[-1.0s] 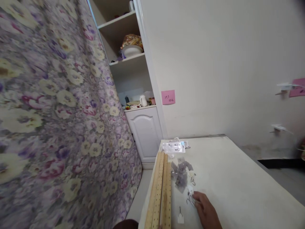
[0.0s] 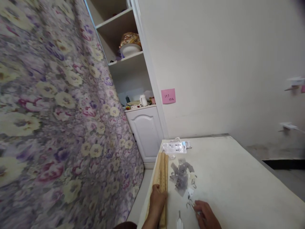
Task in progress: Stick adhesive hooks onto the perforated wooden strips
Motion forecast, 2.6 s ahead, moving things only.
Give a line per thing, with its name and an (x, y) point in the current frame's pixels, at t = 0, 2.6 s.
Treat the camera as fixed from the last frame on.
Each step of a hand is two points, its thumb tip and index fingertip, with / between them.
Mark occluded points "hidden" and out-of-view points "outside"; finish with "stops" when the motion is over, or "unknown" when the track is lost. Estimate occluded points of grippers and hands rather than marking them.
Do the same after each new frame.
left hand: (166, 192)/(162, 186) (191, 204)/(191, 201)
right hand: (198, 212)/(195, 212) (198, 185)/(196, 185)

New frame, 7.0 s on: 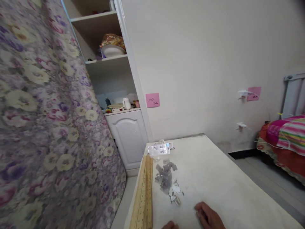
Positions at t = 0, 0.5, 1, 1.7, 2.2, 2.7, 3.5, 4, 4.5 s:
perforated wooden strip: (149, 192) (149, 192) (149, 192) (149, 192) (149, 192) (149, 192) (150, 193) (163, 192) (212, 218)

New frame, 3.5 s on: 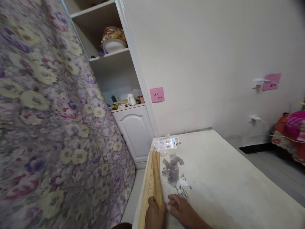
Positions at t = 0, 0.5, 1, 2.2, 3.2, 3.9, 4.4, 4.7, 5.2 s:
perforated wooden strip: (157, 186) (170, 186) (221, 213) (216, 203) stops
white adhesive hook: hidden hidden hidden (185, 185) (190, 187) (172, 198) (175, 201) stops
right hand: (169, 207)/(168, 198) (177, 207)/(172, 188) (241, 225)/(231, 213) (196, 193)/(190, 188) (192, 185)/(194, 191) (174, 193)/(172, 197) (176, 196)/(175, 200) (176, 196)/(176, 202) (177, 197)/(177, 204)

